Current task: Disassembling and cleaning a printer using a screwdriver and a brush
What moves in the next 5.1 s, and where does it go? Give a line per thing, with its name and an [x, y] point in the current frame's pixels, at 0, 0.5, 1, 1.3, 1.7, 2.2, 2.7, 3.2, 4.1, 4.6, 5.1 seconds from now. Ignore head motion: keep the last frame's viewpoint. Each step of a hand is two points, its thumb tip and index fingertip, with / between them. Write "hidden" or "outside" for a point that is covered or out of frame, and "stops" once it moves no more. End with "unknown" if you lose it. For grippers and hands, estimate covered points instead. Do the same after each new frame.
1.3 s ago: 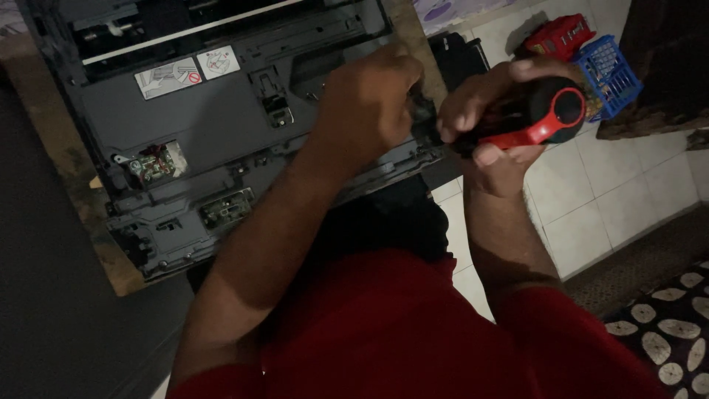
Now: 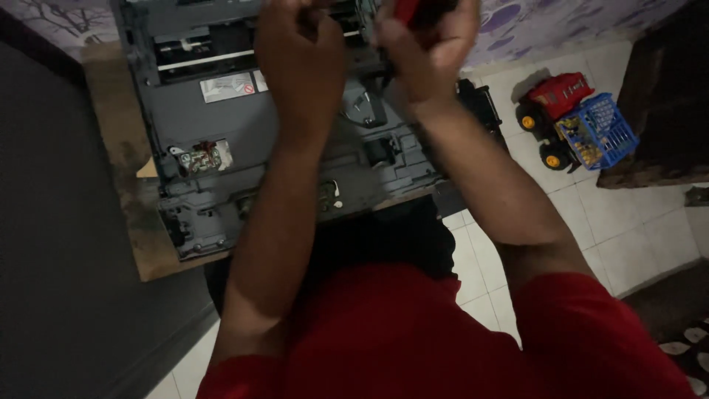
red and black screwdriver: [414, 18] [429, 42] [362, 170] [364, 170] [362, 170] [355, 176] [377, 180] [366, 192] [360, 186] [360, 183] [357, 180]
left hand: [318, 19]/[324, 5] [376, 122]/[384, 108] [325, 215]/[331, 198] [334, 213]/[338, 200] [335, 207]/[336, 200] [330, 209]/[329, 203] [324, 207]/[339, 200] [334, 209]/[328, 203] [333, 209]/[334, 199] [338, 209]/[332, 205] [330, 203]/[326, 196]
right hand: [392, 29]/outside [421, 20]/outside [308, 203]/[323, 132] [315, 200]/[329, 133] [308, 190]/[320, 131] [304, 203]/[308, 138] [362, 222]/[328, 203] [319, 237]/[320, 164] [356, 239]/[294, 120] [348, 237]/[319, 98] [329, 229]/[317, 78]

